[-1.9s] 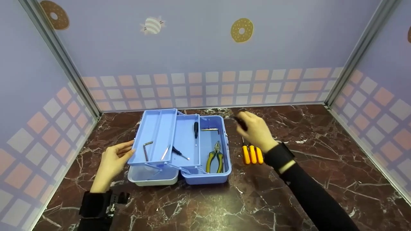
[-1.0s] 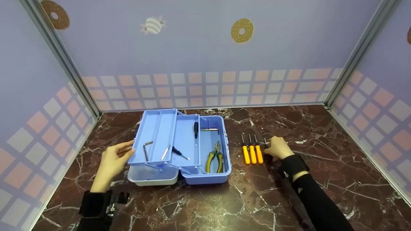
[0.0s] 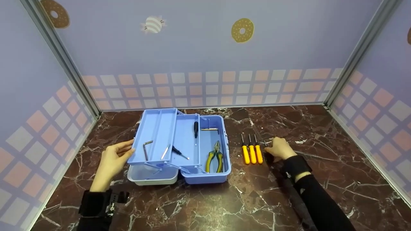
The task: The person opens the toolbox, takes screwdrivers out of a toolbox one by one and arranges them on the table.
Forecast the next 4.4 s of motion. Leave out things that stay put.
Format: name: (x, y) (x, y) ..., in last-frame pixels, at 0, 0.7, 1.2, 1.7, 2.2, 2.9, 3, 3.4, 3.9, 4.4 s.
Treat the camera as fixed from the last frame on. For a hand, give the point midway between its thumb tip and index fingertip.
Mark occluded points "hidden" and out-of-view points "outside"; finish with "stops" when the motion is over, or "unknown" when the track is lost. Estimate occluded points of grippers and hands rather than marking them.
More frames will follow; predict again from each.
right hand: (265, 149) (263, 149) (249, 124) (224, 117) (202, 119) (190, 127) (189, 128) (191, 131) (192, 129) (193, 127)

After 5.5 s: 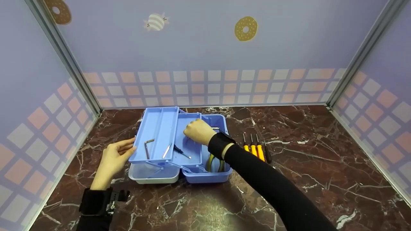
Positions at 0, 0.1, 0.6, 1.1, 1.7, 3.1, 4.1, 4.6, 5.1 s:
black-handled screwdriver: (192, 129) (192, 129) (188, 126) (208, 111) (226, 112) (269, 137) (274, 152) stops
right hand: (190, 129) (189, 130) (185, 123) (203, 110) (222, 106) (266, 132) (271, 148) (271, 148) (275, 144)

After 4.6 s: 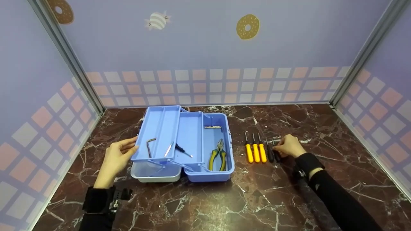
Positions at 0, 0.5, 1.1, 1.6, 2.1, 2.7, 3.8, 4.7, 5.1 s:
right hand: (273, 147) (278, 143) (278, 149) (275, 149) (278, 146) (267, 124) (224, 124) (189, 132) (186, 139)

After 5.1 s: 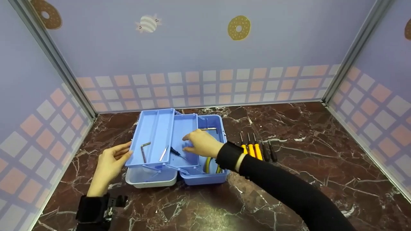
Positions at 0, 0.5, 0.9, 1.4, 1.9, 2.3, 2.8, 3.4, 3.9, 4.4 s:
black-handled screwdriver: (176, 153) (176, 153) (176, 152) (176, 150) (176, 149) (176, 147) (178, 145) (192, 137) (234, 124) (261, 135)
right hand: (181, 142) (179, 146) (179, 149) (179, 147) (179, 144) (179, 142) (182, 141) (199, 130) (235, 122) (261, 132)

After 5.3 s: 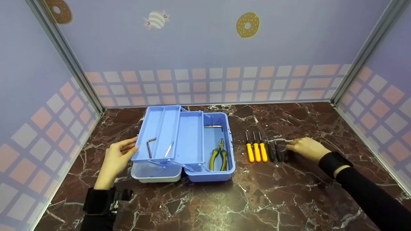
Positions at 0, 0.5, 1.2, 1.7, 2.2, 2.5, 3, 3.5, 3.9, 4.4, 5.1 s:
left hand: (136, 139) (136, 139) (136, 139) (137, 139) (136, 139) (136, 139) (131, 136) (137, 146) (138, 147) (137, 139) (147, 133)
right hand: (290, 147) (291, 141) (287, 154) (286, 152) (285, 150) (283, 139) (254, 127) (234, 135) (229, 142) (228, 142) (232, 137)

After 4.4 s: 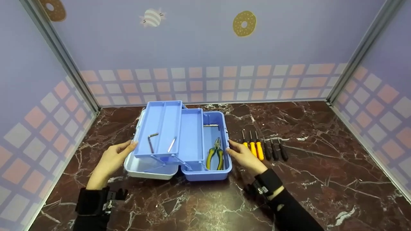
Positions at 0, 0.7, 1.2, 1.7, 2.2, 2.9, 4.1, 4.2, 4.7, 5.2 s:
blue toolbox with white lid: (181, 142) (185, 139) (192, 137) (200, 137) (206, 139) stops
left hand: (133, 138) (143, 133) (163, 133) (190, 138) (214, 149) (219, 155) stops
right hand: (225, 141) (229, 136) (229, 136) (231, 137) (229, 136) (231, 135) (233, 123) (233, 123) (226, 125) (226, 129)

